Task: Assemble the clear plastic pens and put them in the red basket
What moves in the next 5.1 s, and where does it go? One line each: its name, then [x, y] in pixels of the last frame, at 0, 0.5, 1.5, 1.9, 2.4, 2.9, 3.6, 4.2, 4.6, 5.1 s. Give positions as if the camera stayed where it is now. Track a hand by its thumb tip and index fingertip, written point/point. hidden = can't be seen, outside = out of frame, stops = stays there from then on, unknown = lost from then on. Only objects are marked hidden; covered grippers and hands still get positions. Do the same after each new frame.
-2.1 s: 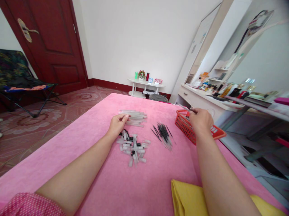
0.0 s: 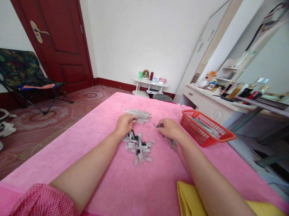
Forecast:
clear plastic pen barrel: [137, 122] [137, 121] [131, 110] [134, 112] [132, 109] [132, 110] [135, 112] [140, 119] [141, 120] [142, 121]
small black pen end plug: hidden hidden hidden hidden hidden hidden [146, 125] [154, 119] stops
left hand: [134, 121]/[138, 120] [135, 122]/[138, 120] [132, 116]/[133, 113] [133, 117]/[135, 115] [134, 116]/[134, 114] [136, 117]/[133, 110] [136, 118]/[136, 112] [135, 121]/[142, 118] stops
right hand: [160, 129]/[158, 129] [159, 128]/[158, 128] [142, 135]/[137, 132] [142, 136]/[138, 134] [145, 136]/[141, 135] [145, 134]/[140, 132] [148, 128]/[145, 126] [156, 121]/[153, 119] [156, 123]/[153, 121] [155, 123]/[153, 122]

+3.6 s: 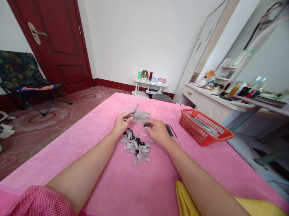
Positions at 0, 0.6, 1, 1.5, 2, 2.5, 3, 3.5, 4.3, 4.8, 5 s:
clear plastic pen barrel: [134, 112] [139, 119] [140, 121] [141, 121] [142, 119] [142, 119] [143, 120] [142, 119] [142, 122] [137, 115] [128, 109]
small black pen end plug: [145, 125] [152, 119] [153, 120] [153, 121] [154, 119] [154, 119] [154, 120] [154, 119] [153, 122] [146, 111] [123, 101]
left hand: [134, 118]/[135, 112] [134, 122]/[141, 119] [134, 122]/[141, 120] [134, 122]/[141, 120] [136, 121]/[142, 119] [136, 121]/[142, 119] [136, 121]/[142, 120] [136, 122]/[142, 120] [136, 123]/[142, 121] [134, 119]/[137, 116] [133, 114]/[131, 112]
right hand: [147, 128]/[144, 126] [155, 121]/[151, 119] [155, 122]/[151, 121] [154, 123]/[152, 122] [154, 119]/[154, 121] [154, 119]/[154, 124] [153, 120]/[154, 122] [153, 118]/[154, 123] [152, 119]/[154, 128] [143, 137]/[144, 135] [145, 131]/[145, 131]

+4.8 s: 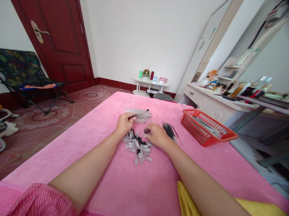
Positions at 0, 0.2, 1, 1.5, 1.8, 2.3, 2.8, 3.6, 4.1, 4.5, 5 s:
clear plastic pen barrel: [139, 114] [129, 108] [134, 113] [137, 114] [137, 115] [147, 114] [201, 109] hidden hidden hidden hidden
small black pen end plug: [148, 110] [125, 99] [124, 105] [125, 109] [125, 109] [138, 107] hidden hidden hidden hidden hidden
clear pen cap: [145, 134] [147, 129] [147, 123] [150, 121] [150, 121] [155, 120] hidden hidden hidden hidden hidden
left hand: [136, 118]/[138, 115] [135, 113]/[133, 111] [141, 114]/[139, 114] [145, 117]/[144, 116] [145, 118]/[144, 116] [148, 119]/[148, 117] [126, 108]/[130, 109] [132, 123]/[134, 122] [133, 120]/[137, 119] stops
right hand: [145, 136]/[146, 134] [147, 130]/[147, 131] [148, 125]/[147, 123] [151, 124]/[149, 122] [152, 123]/[150, 126] [155, 120]/[154, 122] [196, 111]/[197, 108] [162, 126]/[160, 126] [164, 132]/[163, 130] [163, 128]/[159, 127] [164, 125]/[160, 125]

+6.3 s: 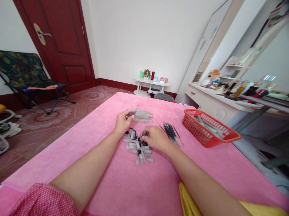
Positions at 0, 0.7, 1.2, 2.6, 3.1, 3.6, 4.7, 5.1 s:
clear plastic pen barrel: [135, 112] [142, 119] [142, 120] [144, 121] [144, 121] [144, 121] [145, 121] [142, 117]
small black pen end plug: [142, 138] [155, 118] [154, 120] [154, 120] [154, 120] [154, 122] [154, 122] [151, 115]
left hand: [134, 116]/[136, 113] [137, 121]/[141, 120] [137, 122]/[142, 120] [138, 123]/[143, 121] [139, 123]/[143, 121] [139, 123]/[143, 122] [140, 123]/[144, 123] [138, 120]/[141, 118]
right hand: [146, 137]/[144, 138] [155, 121]/[153, 119] [155, 122]/[155, 120] [155, 122]/[153, 119] [153, 121]/[154, 122] [154, 121]/[155, 125] [154, 122]/[155, 125] [153, 124]/[156, 130]

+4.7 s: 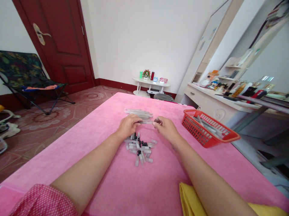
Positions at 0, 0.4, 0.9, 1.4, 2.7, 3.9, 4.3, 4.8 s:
clear plastic pen barrel: [144, 122] [142, 117] [129, 109] [133, 113] [140, 118] [201, 116] hidden hidden
small black pen end plug: [154, 122] [151, 116] [123, 102] [125, 106] [128, 111] hidden hidden hidden
clear pen cap: [154, 142] [154, 142] [155, 141] [152, 127] [152, 125] hidden hidden hidden
left hand: [140, 124]/[143, 123] [137, 120]/[141, 118] [135, 113]/[133, 112] [139, 115]/[137, 113] [147, 121]/[139, 118] [139, 116]/[138, 118] [138, 117]/[137, 118] [136, 116]/[135, 115]
right hand: [154, 123]/[155, 126] [153, 125]/[156, 131] [157, 143]/[156, 141] [153, 128]/[153, 127] [153, 127]/[154, 129] [200, 114]/[205, 120] [201, 115]/[206, 121] [161, 121]/[160, 117]

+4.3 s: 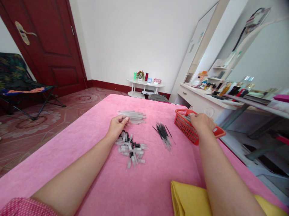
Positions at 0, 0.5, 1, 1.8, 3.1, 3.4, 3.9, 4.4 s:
clear plastic pen barrel: hidden hidden [129, 124] [130, 123] [119, 115] [121, 117] [126, 118] [117, 113]
black ink refill: hidden hidden hidden hidden [153, 128] [144, 122] [140, 122] [127, 109]
left hand: [130, 118]/[130, 120] [128, 117]/[127, 117] [127, 117]/[127, 119] [128, 119]/[128, 119] [122, 114]/[121, 114] [124, 114]/[123, 115] [128, 116]/[127, 117] [116, 113]/[116, 113]
right hand: [190, 114]/[195, 119] [153, 121]/[152, 118] [138, 126]/[137, 125] [142, 128]/[140, 124] [157, 131]/[156, 130] [148, 125]/[146, 123] [146, 125]/[144, 123] [146, 120]/[146, 114]

